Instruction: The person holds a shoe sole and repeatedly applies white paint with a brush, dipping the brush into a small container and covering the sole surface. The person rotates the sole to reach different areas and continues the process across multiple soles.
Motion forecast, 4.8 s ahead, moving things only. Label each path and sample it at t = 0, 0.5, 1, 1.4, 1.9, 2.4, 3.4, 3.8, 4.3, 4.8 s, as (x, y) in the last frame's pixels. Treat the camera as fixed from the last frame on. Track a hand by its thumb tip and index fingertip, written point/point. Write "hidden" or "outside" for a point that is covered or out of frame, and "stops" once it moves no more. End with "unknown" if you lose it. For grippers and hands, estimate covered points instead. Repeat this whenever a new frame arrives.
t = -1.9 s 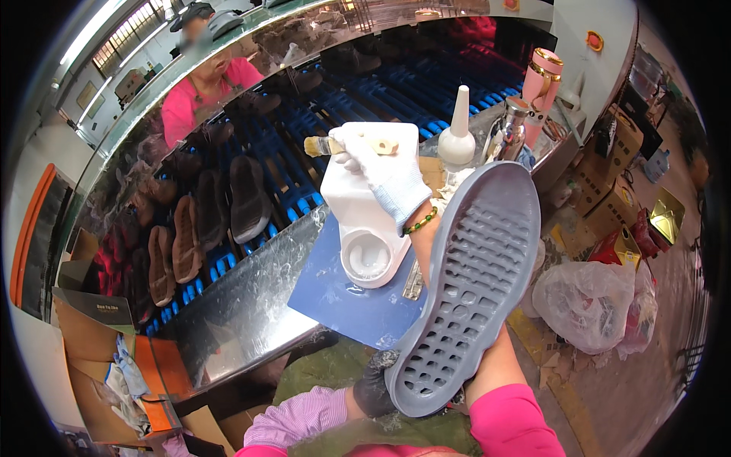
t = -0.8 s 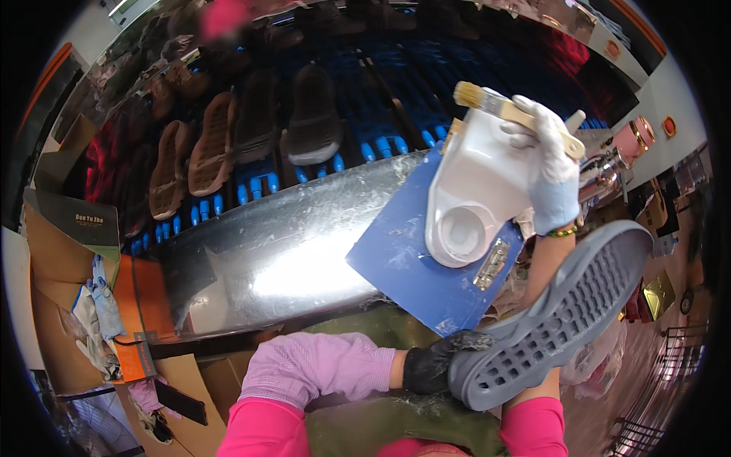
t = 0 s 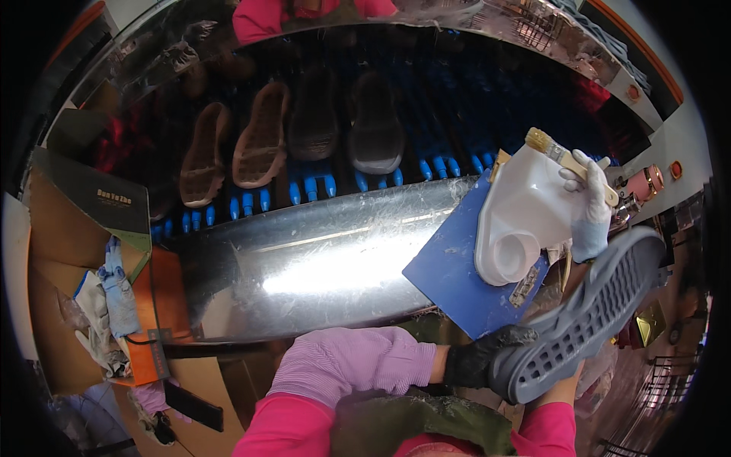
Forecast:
wooden-handled paint brush: (570, 163) (530, 135) (535, 146) (550, 155) (562, 162) (562, 163) (538, 261) (448, 275) (436, 301) (412, 373)
gray shoe sole: (583, 318) (568, 271) (585, 297) hidden hidden hidden hidden hidden hidden hidden
gray shoe sole: (375, 123) (375, 123) (375, 123) (383, 122) (393, 121) (373, 131) (370, 335) (372, 333) (369, 342) (374, 323)
left hand: (523, 337)/(545, 350) (510, 327)/(549, 320) (527, 350)/(548, 332) outside/(604, 10) (406, 183)/(406, 148) (363, 157)/(372, 131) (339, 350)/(389, 336) (344, 350)/(375, 343) (344, 360)/(372, 351) (347, 349)/(377, 347)
right hand: (593, 167)/(575, 153) (592, 165)/(577, 150) (567, 153)/(551, 141) (562, 153)/(549, 144) (571, 160)/(559, 148) (576, 163)/(564, 150) (546, 255)/(540, 250) (471, 269)/(459, 266) (406, 318)/(404, 318) (391, 387)/(390, 382)

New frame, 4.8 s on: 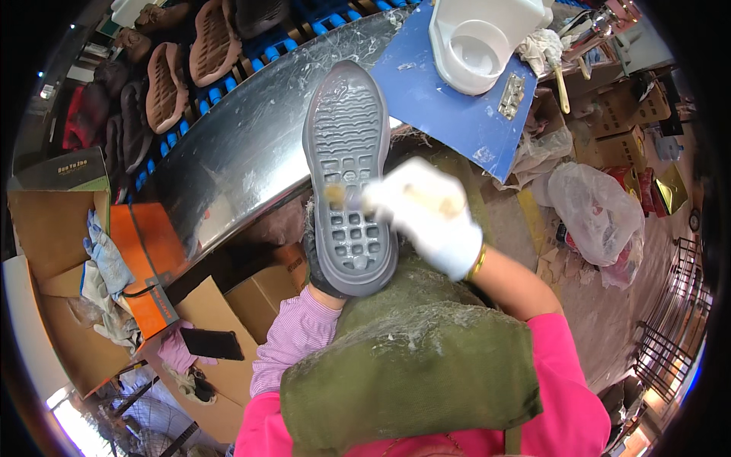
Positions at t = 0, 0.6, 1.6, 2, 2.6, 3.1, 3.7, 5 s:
wooden-handled paint brush: (388, 201) (540, 68) (528, 37) (488, 117) (412, 80) (361, 81) (452, 152) (415, 81)
gray shoe sole: (348, 177) (349, 171) (337, 177) (370, 182) (374, 184) (333, 205) (335, 164) (347, 183)
left hand: (323, 211)/(357, 199) (325, 198)/(359, 182) (301, 190)/(351, 175) (345, 194)/(384, 174) (355, 199)/(393, 184) (308, 215)/(349, 202) (292, 166)/(345, 152) (309, 198)/(360, 175)
right hand: (367, 226)/(366, 221) (538, 64)/(522, 64) (506, 34)/(501, 27) (503, 105)/(484, 100) (404, 90)/(401, 91) (359, 87)/(358, 82) (427, 159)/(428, 157) (379, 88)/(387, 94)

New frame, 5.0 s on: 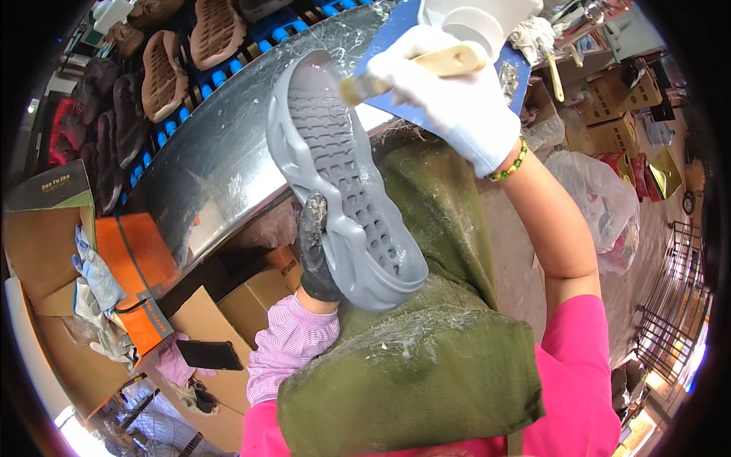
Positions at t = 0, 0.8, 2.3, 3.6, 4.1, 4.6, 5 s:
wooden-handled paint brush: (411, 71) (275, 122) (484, 216) (555, 30) outside stops
gray shoe sole: (340, 183) (328, 216) (327, 185) (342, 157) (314, 137) (303, 110) (290, 115)
left hand: (301, 200)/(354, 173) (287, 234)/(340, 210) (314, 210)/(355, 193) (313, 184)/(346, 159) (267, 171)/(319, 146) (255, 139)/(300, 114) (284, 146)/(284, 124)
right hand: (373, 80)/(380, 86) (276, 161)/(267, 157) (404, 363)/(533, 302) (528, 26)/(544, 43) outside outside outside

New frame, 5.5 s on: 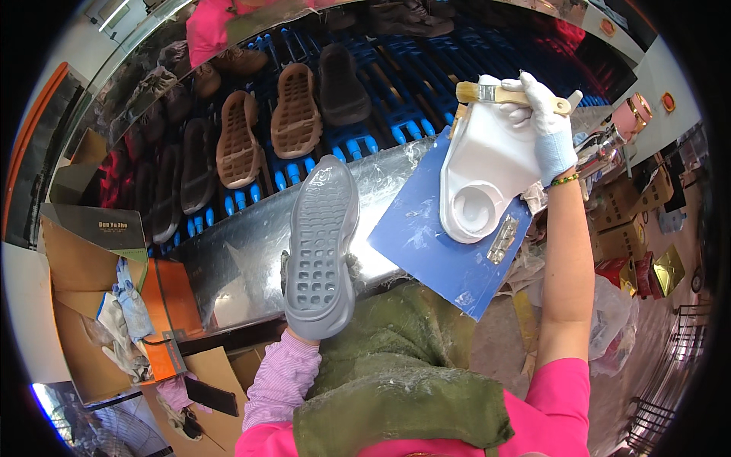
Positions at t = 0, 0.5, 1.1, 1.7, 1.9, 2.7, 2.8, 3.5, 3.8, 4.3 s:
wooden-handled paint brush: (513, 98) (515, 99) (510, 100) (517, 98) (516, 99) (517, 97) (518, 95) (499, 211) (485, 249) (358, 389)
gray shoe sole: (321, 247) (309, 258) hidden hidden hidden hidden hidden hidden hidden hidden
gray shoe sole: (342, 85) (342, 85) (342, 85) (342, 85) (342, 85) (322, 104) (291, 154) (353, 313) (350, 317) (346, 312)
left hand: (300, 264)/(330, 247) (268, 309)/(308, 288) outside (323, 154)/(312, 134) (313, 148)/(301, 131) (302, 133)/(305, 116) (238, 170)/(225, 144) (320, 322)/(356, 312) (320, 326)/(355, 314) (336, 345)/(360, 330)
right hand: (527, 81)/(509, 82) (527, 82)/(509, 84) (513, 79)/(499, 86) (541, 83)/(516, 86) (539, 84)/(515, 87) (540, 81)/(515, 83) (539, 80)/(517, 78) (491, 207)/(492, 205) (501, 234)/(489, 232) (349, 384)/(349, 381)

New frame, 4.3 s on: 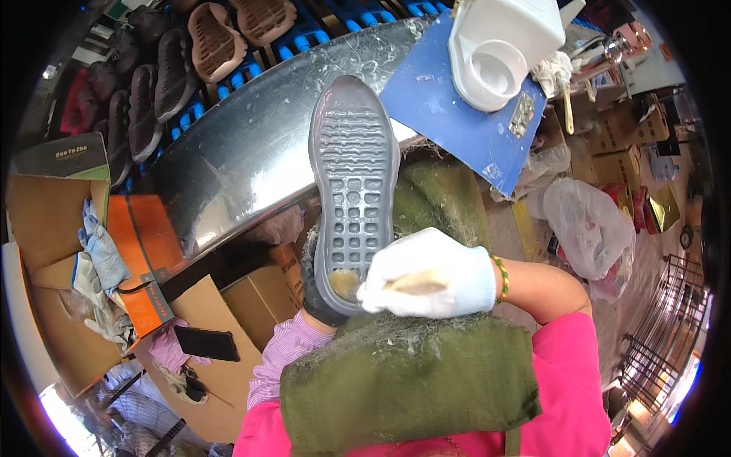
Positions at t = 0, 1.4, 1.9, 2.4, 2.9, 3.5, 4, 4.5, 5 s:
wooden-handled paint brush: (388, 284) (476, 156) (514, 119) (436, 235) (529, 86) (464, 170) (439, 68) (481, 111) (493, 169)
gray shoe sole: (354, 194) (357, 172) (360, 169) (375, 167) (373, 157) (390, 194) (373, 209) (380, 168) (341, 140)
left hand: (344, 243)/(370, 223) (320, 204)/(362, 186) (325, 198)/(367, 178) (354, 196)/(383, 180) (332, 158)/(389, 147) (377, 198)/(420, 189) (357, 222)/(394, 218) (358, 182)/(400, 167) (301, 156)/(362, 140)
right hand: (375, 279)/(375, 277) (473, 148)/(460, 148) (530, 105)/(509, 102) (427, 225)/(427, 220) (532, 76)/(529, 76) (443, 161)/(443, 162) (417, 79)/(418, 75) (460, 128)/(457, 131) (469, 170)/(466, 169)

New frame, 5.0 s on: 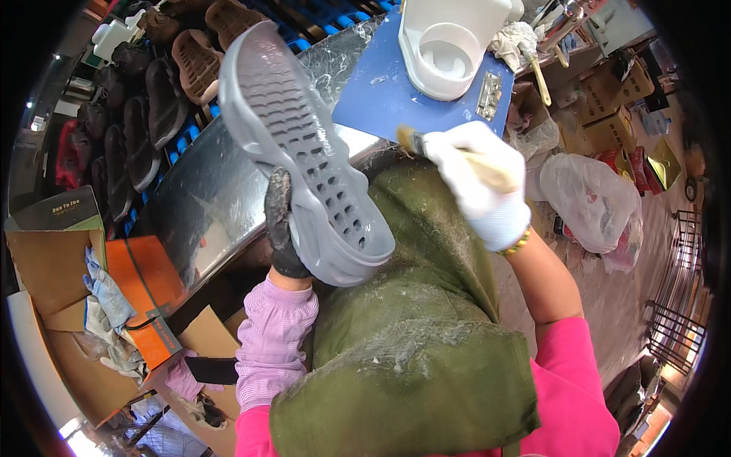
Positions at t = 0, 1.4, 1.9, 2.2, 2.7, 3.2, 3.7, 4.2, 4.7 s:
wooden-handled paint brush: (455, 158) (363, 98) (345, 86) (323, 163) (399, 125) outside outside stops
gray shoe sole: (303, 158) (344, 202) (333, 217) (336, 230) (348, 204) (301, 192) hidden hidden hidden
beige shoe sole: (232, 19) (232, 19) (232, 19) (232, 19) (232, 19) (232, 19) (232, 19) (255, 14) (230, 65)
left hand: (267, 180)/(326, 153) (324, 211)/(365, 192) (312, 235)/(341, 212) (323, 233)/(351, 209) (338, 221)/(366, 198) (278, 243)/(326, 213) unknown
right hand: (428, 164)/(428, 163) (352, 89)/(358, 89) (346, 109)/(324, 98) (323, 213)/(315, 197) (355, 204)/(359, 174) outside outside outside outside

